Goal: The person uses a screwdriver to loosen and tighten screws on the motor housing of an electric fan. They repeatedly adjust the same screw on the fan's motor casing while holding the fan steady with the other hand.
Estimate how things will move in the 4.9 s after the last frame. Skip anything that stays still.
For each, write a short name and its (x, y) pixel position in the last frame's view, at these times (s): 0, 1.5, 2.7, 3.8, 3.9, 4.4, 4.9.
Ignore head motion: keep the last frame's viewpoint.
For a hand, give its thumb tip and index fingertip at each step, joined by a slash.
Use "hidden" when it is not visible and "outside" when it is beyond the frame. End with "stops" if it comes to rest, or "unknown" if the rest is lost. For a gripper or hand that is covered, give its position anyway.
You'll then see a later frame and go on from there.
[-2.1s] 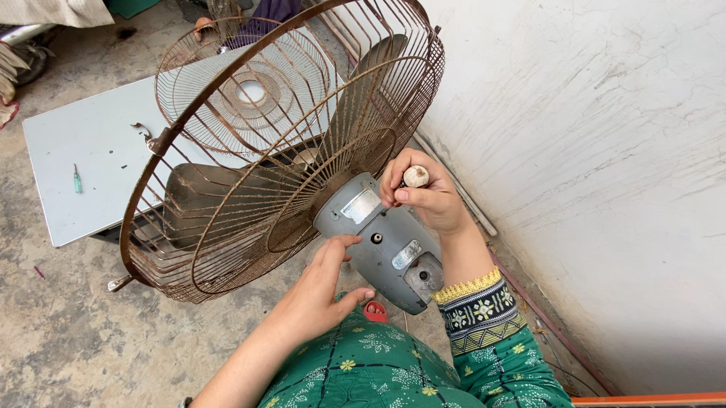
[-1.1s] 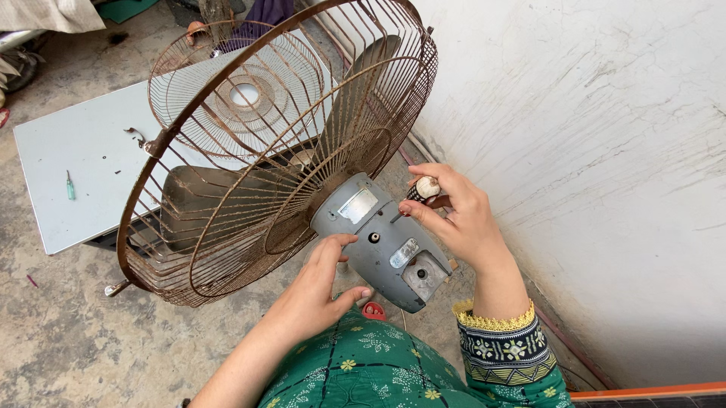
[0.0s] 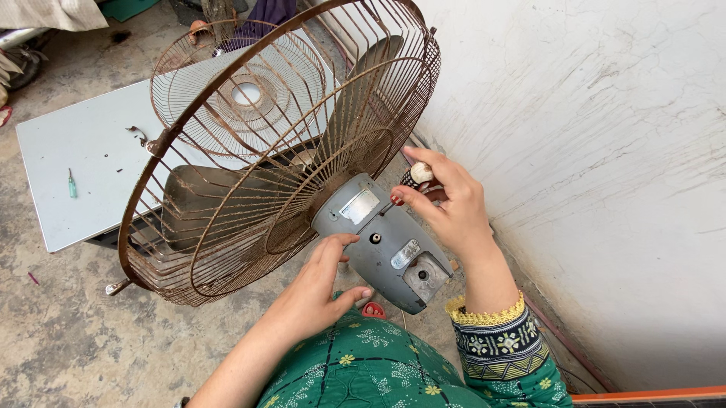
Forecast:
red, black and white screwdriver: (408, 185) (400, 180) (395, 181) (396, 195) (393, 193) (397, 192) (410, 191)
left hand: (372, 293)/(355, 237) (375, 298)/(363, 240) (377, 301)/(372, 243) (378, 305)/(374, 250) (377, 307)/(373, 250) (382, 318)/(384, 257) (382, 320)/(384, 265)
right hand: (400, 188)/(411, 155) (383, 170)/(409, 169) (379, 193)/(398, 172) (371, 165)/(381, 99) (387, 154)/(397, 97) (381, 205)/(388, 105) (400, 189)/(377, 124)

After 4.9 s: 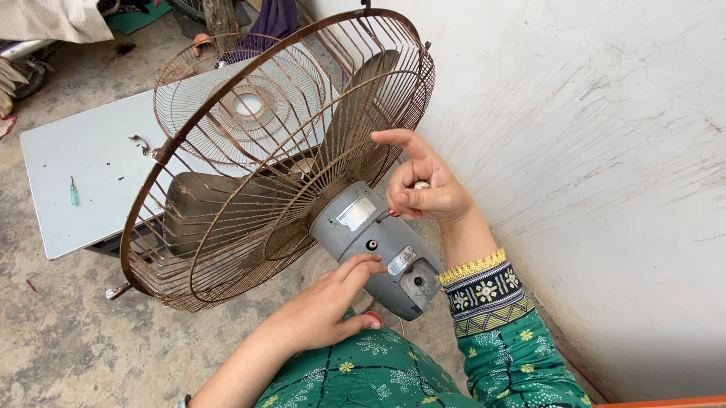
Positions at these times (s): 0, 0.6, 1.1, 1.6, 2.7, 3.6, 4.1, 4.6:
left hand: (380, 326)/(382, 270) (380, 323)/(383, 269) (381, 327)/(387, 273) (384, 320)/(388, 264) (379, 319)/(380, 264) (380, 321)/(385, 267) (375, 288)/(362, 236) (368, 285)/(352, 236)
right hand: (399, 195)/(377, 133) (387, 192)/(412, 186) (410, 177)/(425, 157) (396, 195)/(417, 173) (396, 204)/(411, 167) (407, 195)/(421, 167) (399, 203)/(416, 169) (420, 203)/(430, 180)

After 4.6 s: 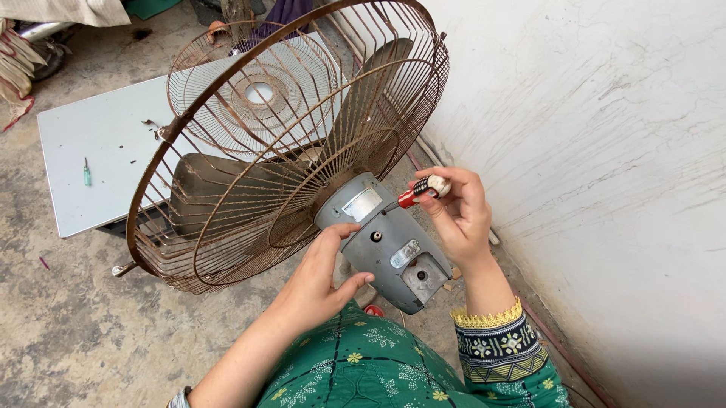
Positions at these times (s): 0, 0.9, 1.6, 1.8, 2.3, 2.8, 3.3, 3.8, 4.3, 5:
red, black and white screwdriver: (417, 193) (422, 188) (420, 186) (413, 188) (410, 187) (411, 188) (412, 193) (427, 196) (438, 198) (424, 189)
left hand: (370, 277)/(355, 228) (369, 279)/(356, 229) (370, 281)/(358, 230) (374, 280)/(363, 228) (374, 282)/(362, 231) (376, 283)/(364, 231) (388, 277)/(376, 225) (412, 282)/(393, 232) (417, 280)/(397, 233) (379, 268)/(354, 222)
right hand: (424, 196)/(435, 173) (429, 190)/(450, 167) (428, 187)/(442, 160) (424, 190)/(429, 162) (415, 190)/(419, 160) (418, 198)/(427, 163) (413, 202)/(429, 169) (424, 207)/(445, 182) (435, 207)/(463, 177) (419, 196)/(451, 166)

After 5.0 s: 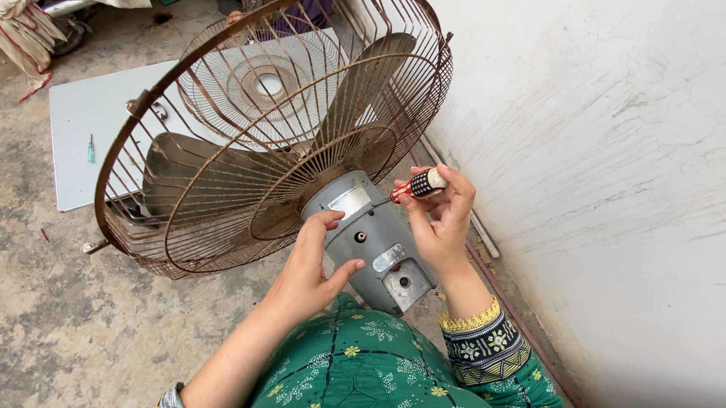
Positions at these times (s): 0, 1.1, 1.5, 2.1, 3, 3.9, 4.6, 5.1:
red, black and white screwdriver: (411, 188) (409, 188) (409, 188) (399, 183) (401, 182) (395, 189) (401, 189) (393, 185)
left hand: (360, 264)/(339, 215) (339, 259)/(325, 209) (340, 260)/(325, 209) (342, 259)/(330, 208) (340, 259)/(327, 209) stops
right hand: (406, 195)/(439, 166) (404, 197)/(435, 168) (403, 196)/(432, 166) (395, 189)/(416, 158) (405, 187)/(419, 159) (402, 191)/(409, 167) (404, 184)/(418, 159) (400, 187)/(412, 165)

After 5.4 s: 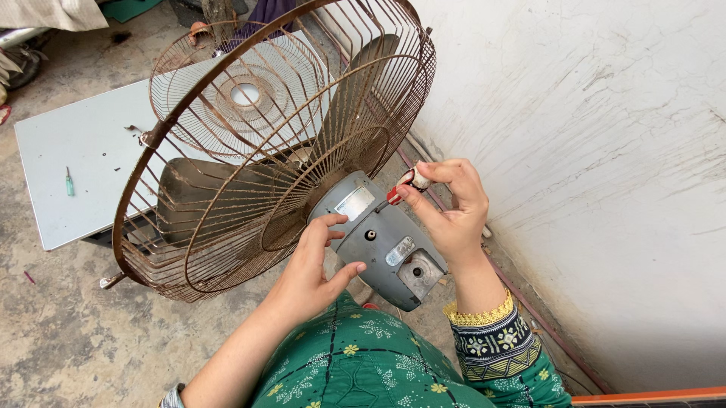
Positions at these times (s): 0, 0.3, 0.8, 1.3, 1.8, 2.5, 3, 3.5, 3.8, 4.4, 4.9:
right hand: (403, 189)/(418, 171) (406, 192)/(415, 168) (411, 191)/(422, 168) (419, 188)/(428, 162) (421, 186)/(430, 163) (411, 195)/(432, 172) (416, 196)/(423, 169) (403, 199)/(421, 178) (415, 192)/(430, 164) (416, 190)/(425, 169) (398, 189)/(420, 172)

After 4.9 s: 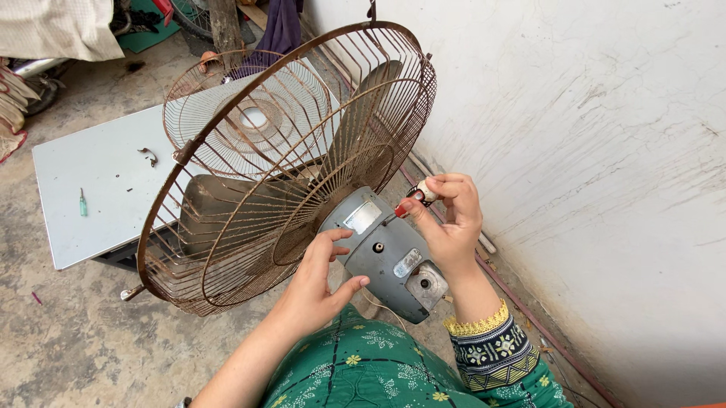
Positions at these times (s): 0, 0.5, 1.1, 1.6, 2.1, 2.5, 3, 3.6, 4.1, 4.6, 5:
right hand: (406, 202)/(426, 185) (417, 202)/(430, 183) (417, 202)/(433, 185) (439, 199)/(445, 179) (419, 203)/(429, 183) (416, 206)/(427, 183) (417, 197)/(431, 178) (413, 200)/(432, 179) (411, 204)/(423, 180) (419, 200)/(429, 175) (410, 205)/(428, 179)

